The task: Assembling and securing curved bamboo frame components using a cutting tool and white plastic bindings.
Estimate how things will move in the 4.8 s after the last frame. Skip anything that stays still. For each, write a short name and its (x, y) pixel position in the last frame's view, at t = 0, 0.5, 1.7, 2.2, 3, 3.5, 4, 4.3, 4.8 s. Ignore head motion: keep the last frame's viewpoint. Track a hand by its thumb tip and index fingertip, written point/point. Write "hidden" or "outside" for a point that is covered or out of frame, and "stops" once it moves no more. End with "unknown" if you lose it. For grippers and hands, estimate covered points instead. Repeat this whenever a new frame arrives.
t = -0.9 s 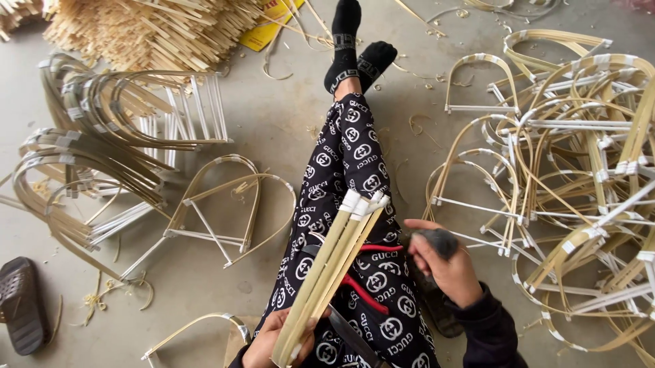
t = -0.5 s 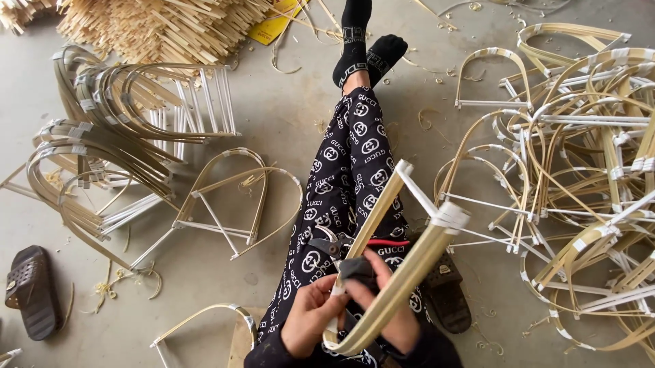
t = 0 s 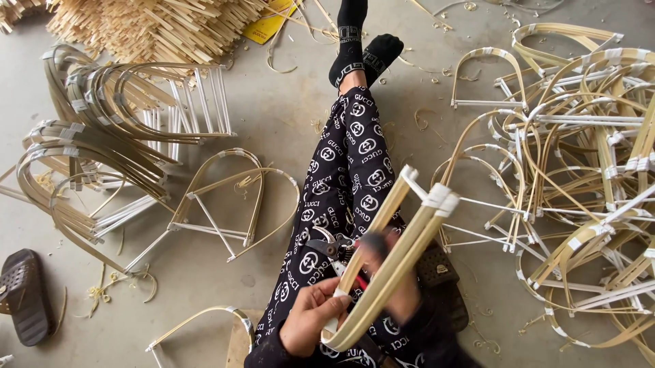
curved bamboo frame bundle with white bindings: (387, 261) (370, 286) (346, 291) (436, 222) hidden hidden hidden hidden hidden
curved bamboo frame with white crossbars: (244, 208) (244, 208) (244, 208) (244, 208) (206, 222) (258, 267) (178, 338) outside (283, 364)
red-handled pruning shears: (338, 256) (338, 256) (338, 256) (338, 256) (338, 256) (338, 256) (326, 272) (344, 270) (359, 309)
dark grey and green cloth: (372, 248) hidden (376, 276) (465, 223) (413, 257) (334, 230) (331, 238) stops
left hand: (347, 301)/(360, 287) (346, 301)/(359, 282) (350, 278)/(359, 274) (308, 275)/(316, 256) (217, 258)/(224, 248) (192, 261)/(195, 242) (242, 261)/(231, 245) (273, 297)/(280, 262) (306, 311)/(324, 300)
right hand: (373, 242)/(375, 241) (389, 224)/(402, 223) (360, 268)/(361, 242) (456, 217)/(449, 219) (397, 252)/(392, 241) (344, 238)/(329, 209) (333, 298)/(324, 248) (353, 287)/(339, 242) (372, 304)/(369, 275)

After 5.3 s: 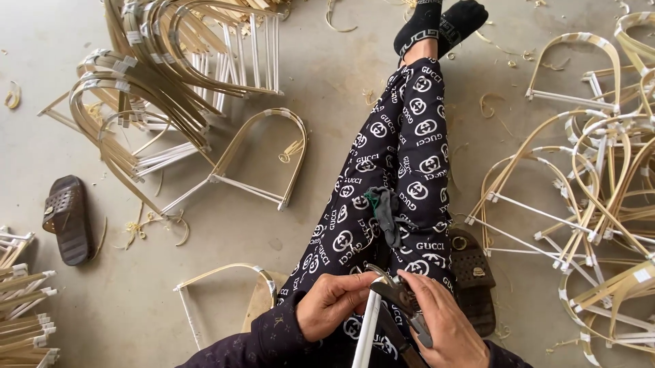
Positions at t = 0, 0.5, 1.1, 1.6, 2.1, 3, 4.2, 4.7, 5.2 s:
curved bamboo frame with white crossbars: (366, 332) (380, 331) (389, 306) (367, 324) (362, 322) (361, 330) (343, 276) (341, 222) (403, 231)
red-handled pruning shears: (405, 305) (406, 291) (443, 254) (473, 282) (454, 284) (406, 303) (354, 305) stops
dark grey and green cloth: (382, 212) (382, 212) (382, 212) (382, 212) (382, 212) (382, 212) (379, 194) (431, 271) (441, 274)
left hand: (368, 290)/(388, 281) (370, 283)/(386, 270) (331, 367)/(371, 336) (382, 274)/(397, 265) (368, 270)/(385, 261) (368, 285)/(384, 277) (308, 201)/(324, 179) (298, 245)/(286, 183) (352, 283)/(350, 201)
right hand: (411, 324)/(407, 267) (410, 290)/(410, 265) (414, 269)/(406, 243) (445, 284)/(458, 250) (436, 286)/(448, 253) (399, 315)/(403, 261) (388, 219)/(384, 189) (441, 238)/(425, 215) (446, 243)/(436, 228)

